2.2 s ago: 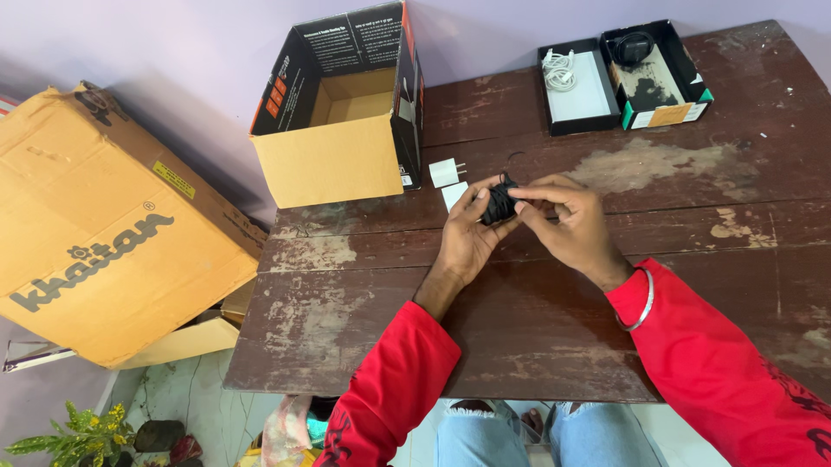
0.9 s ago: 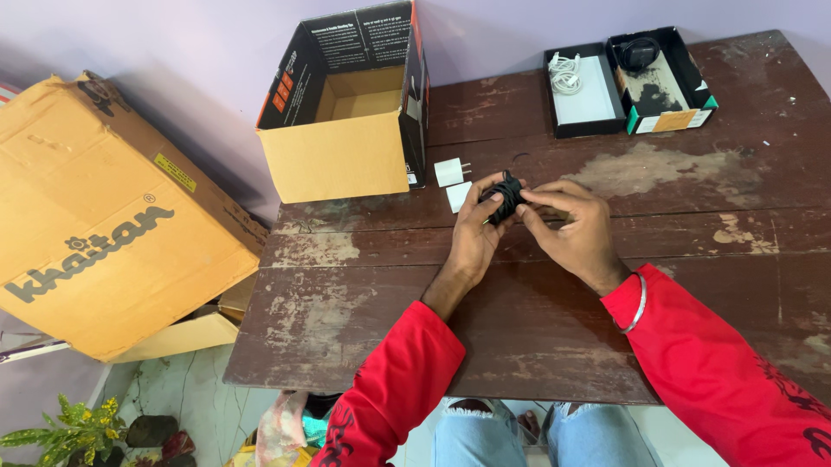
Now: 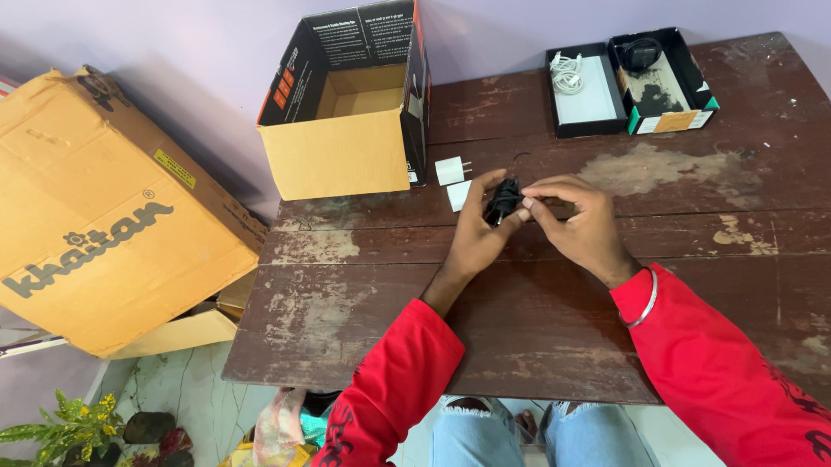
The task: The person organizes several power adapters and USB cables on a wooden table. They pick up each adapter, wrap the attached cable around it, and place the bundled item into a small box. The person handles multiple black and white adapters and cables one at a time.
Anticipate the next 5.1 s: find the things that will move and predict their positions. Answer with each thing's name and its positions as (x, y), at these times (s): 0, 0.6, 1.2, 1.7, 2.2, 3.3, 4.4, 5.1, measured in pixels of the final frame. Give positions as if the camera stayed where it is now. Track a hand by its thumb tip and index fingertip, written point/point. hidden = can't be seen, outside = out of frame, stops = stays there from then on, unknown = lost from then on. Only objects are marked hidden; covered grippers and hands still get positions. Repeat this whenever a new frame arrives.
left hand: (522, 215)/(503, 174) (507, 217)/(510, 179) (508, 217)/(509, 180) (505, 214)/(511, 180) (509, 217)/(514, 175) (506, 215)/(512, 177) (518, 226)/(521, 180) (519, 225)/(502, 169)
right hand: (530, 203)/(526, 191) (528, 204)/(526, 192) (521, 220)/(519, 192) (522, 217)/(517, 190) (528, 205)/(522, 190) (524, 214)/(524, 194) (529, 212)/(532, 197) (535, 202)/(530, 180)

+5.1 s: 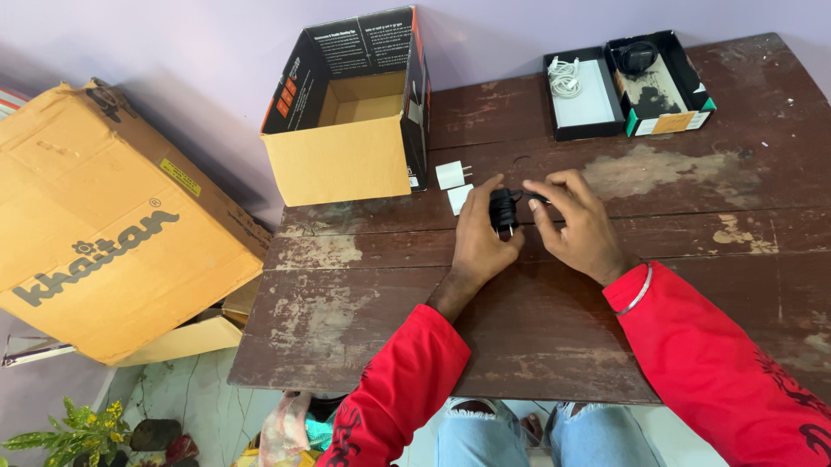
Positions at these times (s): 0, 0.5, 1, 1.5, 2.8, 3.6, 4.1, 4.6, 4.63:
left hand: (518, 229)/(499, 174) (498, 217)/(512, 186) (505, 223)/(512, 184) (510, 227)/(516, 184) (522, 230)/(513, 176) (500, 224)/(510, 184) (503, 209)/(510, 213) (529, 229)/(524, 209) (527, 224)/(525, 207)
right hand: (532, 206)/(527, 185) (527, 212)/(521, 200) (522, 221)/(521, 203) (525, 216)/(523, 202) (527, 216)/(524, 192) (519, 219)/(515, 206) (518, 222)/(510, 208) (529, 202)/(524, 191) (531, 201)/(527, 190)

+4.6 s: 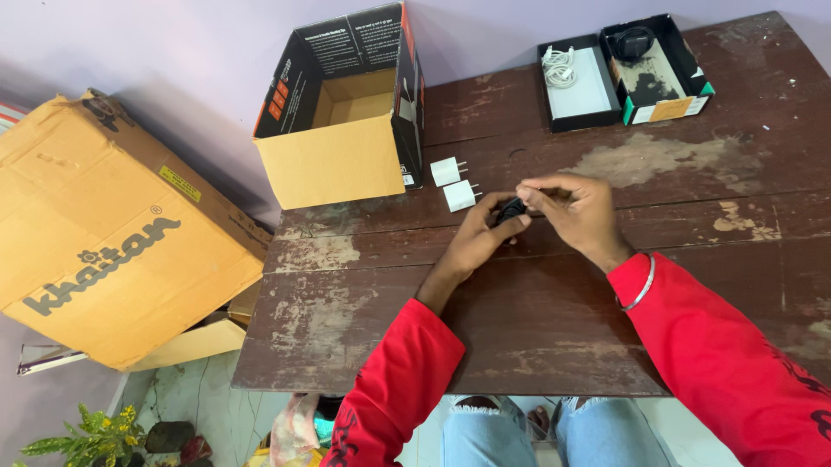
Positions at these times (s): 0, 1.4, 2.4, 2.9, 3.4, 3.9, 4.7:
left hand: (524, 220)/(521, 202) (482, 185)/(508, 182) (499, 206)/(509, 173) (524, 221)/(505, 172) (530, 223)/(505, 172) (513, 220)/(504, 178) (511, 226)/(503, 184)
right hand: (526, 196)/(522, 186) (524, 204)/(519, 193) (519, 206)/(517, 192) (524, 200)/(520, 187) (525, 202)/(518, 188) (512, 215)/(519, 197) (515, 216)/(512, 203)

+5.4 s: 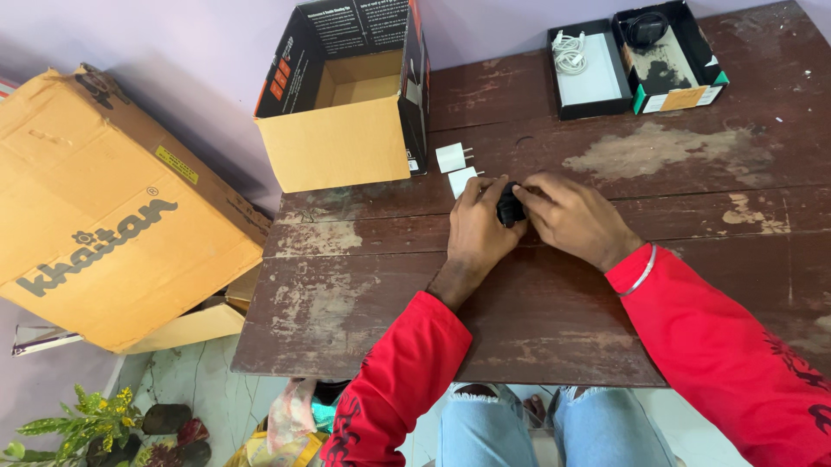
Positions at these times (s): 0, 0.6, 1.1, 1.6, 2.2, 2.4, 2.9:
right hand: (529, 209)/(516, 187) (528, 212)/(518, 194) (530, 211)/(525, 189) (535, 204)/(531, 187) (534, 199)/(534, 183) (534, 198)/(537, 182) (534, 197)/(541, 175)

